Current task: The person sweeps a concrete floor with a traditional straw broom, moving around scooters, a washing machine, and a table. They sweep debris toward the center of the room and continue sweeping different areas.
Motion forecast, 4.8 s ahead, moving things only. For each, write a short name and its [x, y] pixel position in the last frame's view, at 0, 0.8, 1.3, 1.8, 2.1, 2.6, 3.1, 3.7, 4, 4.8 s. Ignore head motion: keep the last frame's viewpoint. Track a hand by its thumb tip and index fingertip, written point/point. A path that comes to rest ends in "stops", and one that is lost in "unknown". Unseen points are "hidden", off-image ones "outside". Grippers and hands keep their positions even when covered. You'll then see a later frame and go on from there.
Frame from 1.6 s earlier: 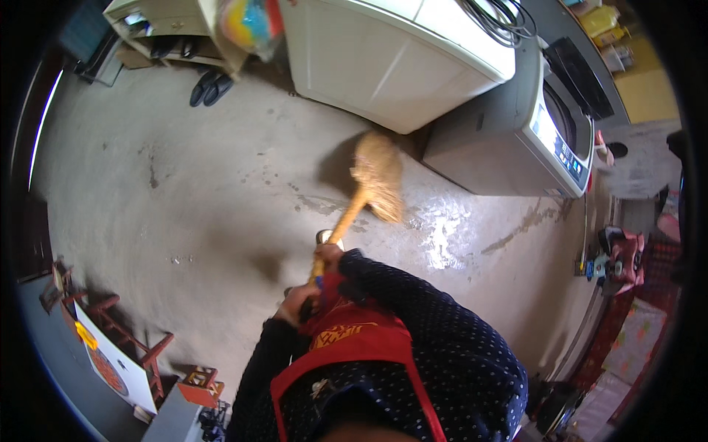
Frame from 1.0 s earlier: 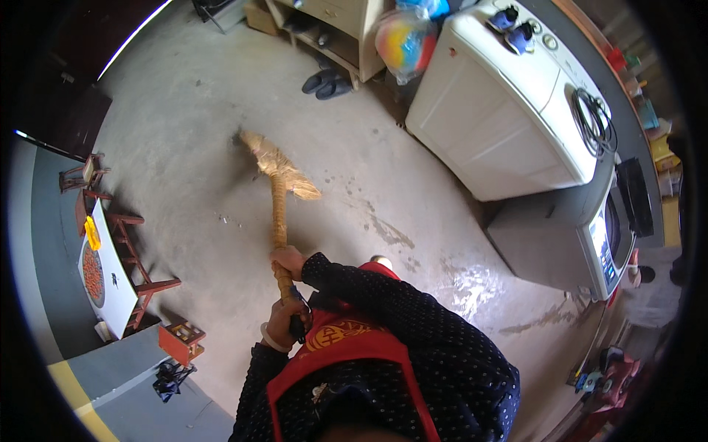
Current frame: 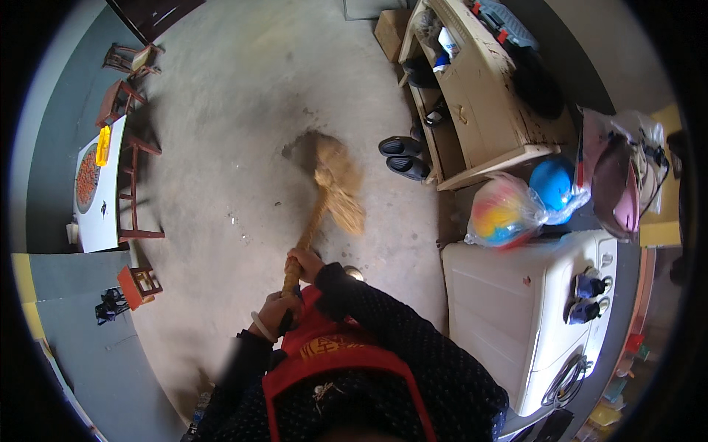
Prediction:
straw broom: [320, 207] [310, 90] [374, 55] [288, 75] [232, 126] [265, 311] [226, 180] [226, 156] [294, 225] [257, 90]
left hand: [300, 305]/[297, 305] [297, 152]/[298, 153] [350, 107]/[349, 108] [299, 124]/[299, 128] [301, 213]/[298, 215] [358, 295]/[358, 297] [290, 155]/[295, 156] [313, 137]/[309, 142] [388, 146]/[383, 157] [309, 60]/[314, 61]
right hand: [287, 257]/[287, 260] [292, 134]/[292, 139] [347, 101]/[347, 103] [284, 128]/[285, 129] [253, 188]/[259, 190] [311, 332]/[318, 328] [266, 190]/[270, 187] [260, 166]/[265, 163] [336, 222]/[341, 216] [282, 104]/[286, 99]

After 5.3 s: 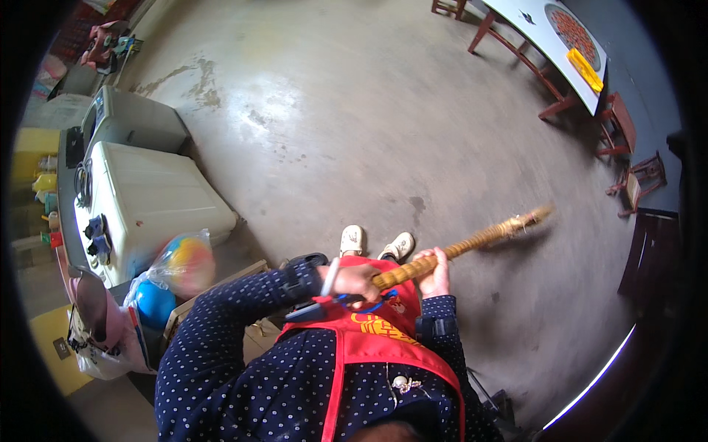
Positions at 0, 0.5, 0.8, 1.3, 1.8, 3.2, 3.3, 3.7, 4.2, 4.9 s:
straw broom: [472, 242] [239, 181] [201, 197] [279, 192] [526, 221] [548, 96] [546, 104] [504, 92] [501, 93] [509, 73]
left hand: [378, 302]/[377, 300] [248, 277]/[247, 269] [241, 243]/[241, 247] [329, 245]/[327, 247] [479, 300]/[481, 297] [522, 129]/[513, 124] [499, 127]/[489, 125] [453, 172]/[436, 161] [445, 171]/[440, 163] [475, 127]/[471, 123]
right hand: [436, 247]/[432, 253] [352, 231]/[349, 233] [385, 248]/[383, 250] [437, 266]/[434, 267] [498, 271]/[492, 272] [519, 110]/[517, 111] [516, 107]/[511, 110] [472, 116]/[472, 121] [472, 124]/[473, 128] [509, 154]/[504, 154]

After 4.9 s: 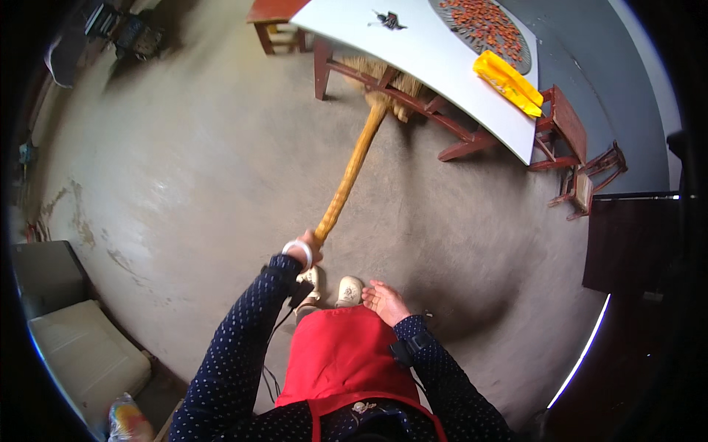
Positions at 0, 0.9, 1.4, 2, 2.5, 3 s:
straw broom: [367, 135] [303, 350] [490, 380] [601, 292] [596, 221] [621, 248]
left hand: [318, 253]/[314, 244] outside outside [557, 415]/[545, 422] [605, 280]/[603, 279] [637, 263]/[632, 266]
right hand: [376, 283]/[370, 282] [237, 350]/[235, 351] [431, 369]/[428, 369] [550, 296]/[543, 299] [565, 228]/[564, 235] [599, 253]/[599, 256]

